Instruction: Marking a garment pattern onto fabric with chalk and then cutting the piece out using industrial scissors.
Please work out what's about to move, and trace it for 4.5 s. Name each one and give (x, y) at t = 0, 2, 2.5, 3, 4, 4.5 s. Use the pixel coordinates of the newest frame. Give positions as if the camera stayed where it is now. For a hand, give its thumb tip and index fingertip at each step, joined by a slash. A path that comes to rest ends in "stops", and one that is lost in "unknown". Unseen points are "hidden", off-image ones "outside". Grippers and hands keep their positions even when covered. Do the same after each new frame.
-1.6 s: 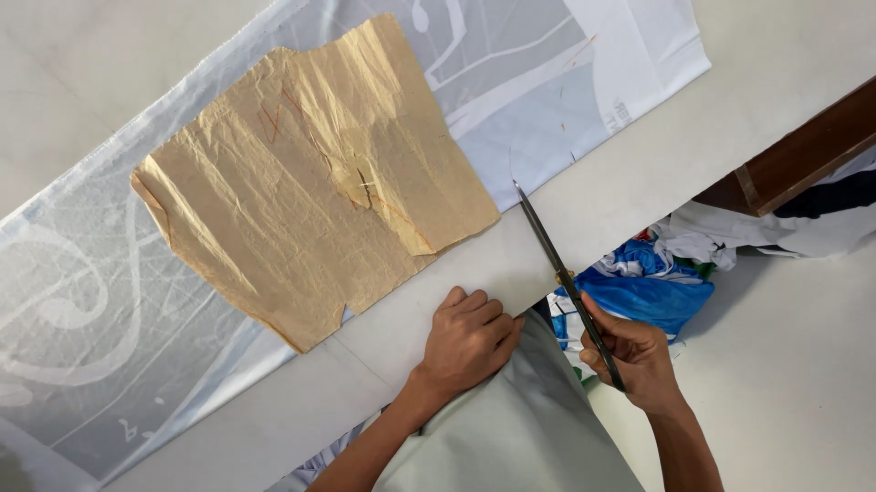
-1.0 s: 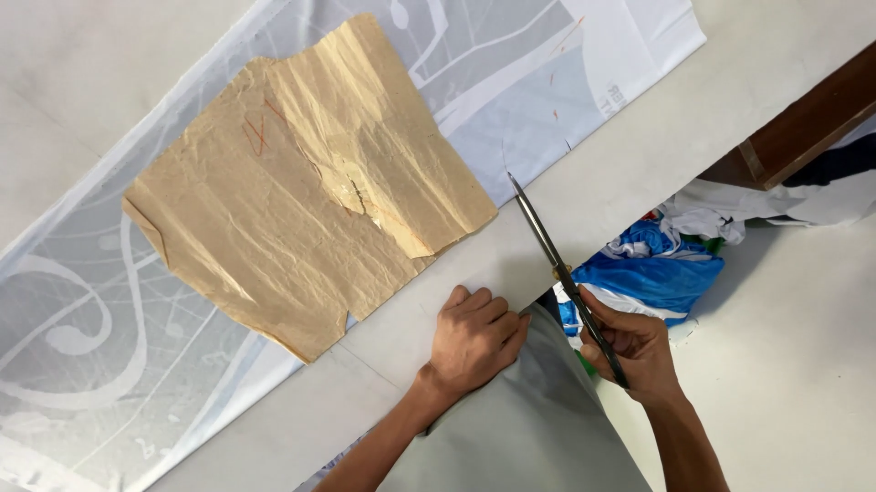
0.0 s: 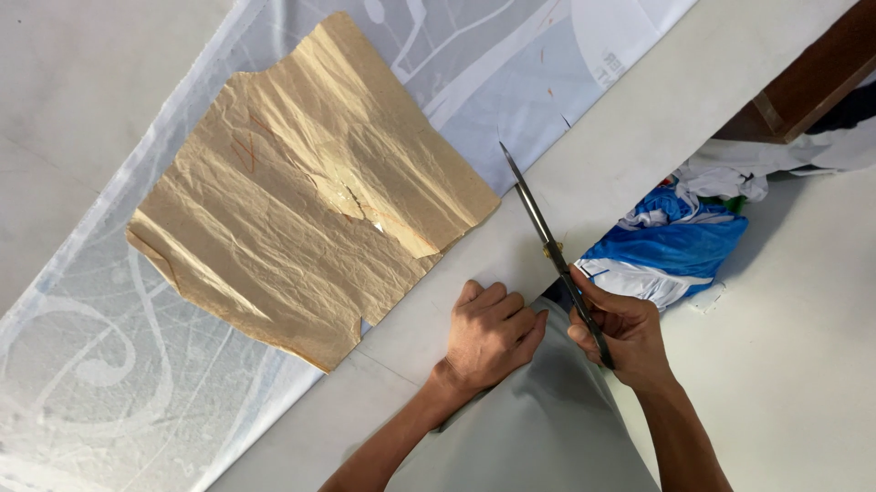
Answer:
large black tailor's scissors: (556, 254) (701, 251) outside outside outside outside
right hand: (565, 333)/(570, 274) (715, 329)/(727, 264) outside outside outside outside

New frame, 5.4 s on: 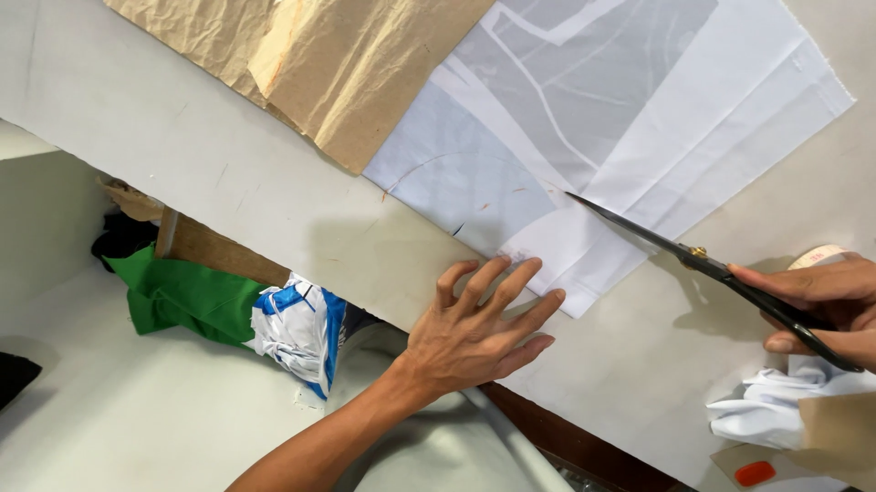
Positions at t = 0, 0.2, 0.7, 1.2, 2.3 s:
large black tailor's scissors: (699, 261) (695, 258) (680, 252) (665, 239) (652, 211)
left hand: (551, 328)/(549, 296) (548, 328)/(548, 295) (542, 323)/(545, 294) (540, 320)/(542, 293) (523, 300)/(528, 288)
right hand: (761, 344)/(730, 263) (763, 345)/(726, 259) (747, 339)/(711, 253) (733, 323)/(699, 239) (736, 291)/(685, 205)

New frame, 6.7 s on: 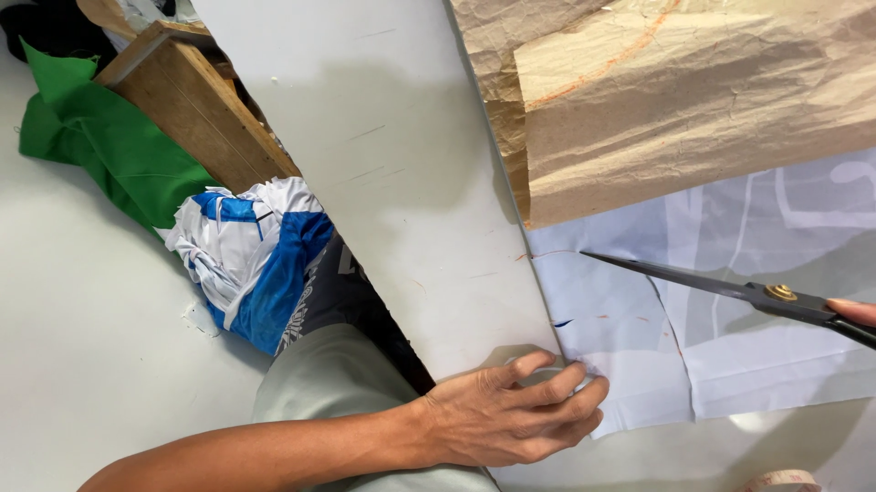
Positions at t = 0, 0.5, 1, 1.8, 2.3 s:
large black tailor's scissors: hidden hidden (738, 333) (601, 413) (513, 463)
small curved pale blue fabric offcut: (616, 342) (620, 339) (574, 374) hidden hidden
left hand: (587, 411)/(579, 405) (594, 412)/(581, 403) (569, 446)/(587, 435) (274, 336)/(270, 328) (701, 122)/(589, 97)

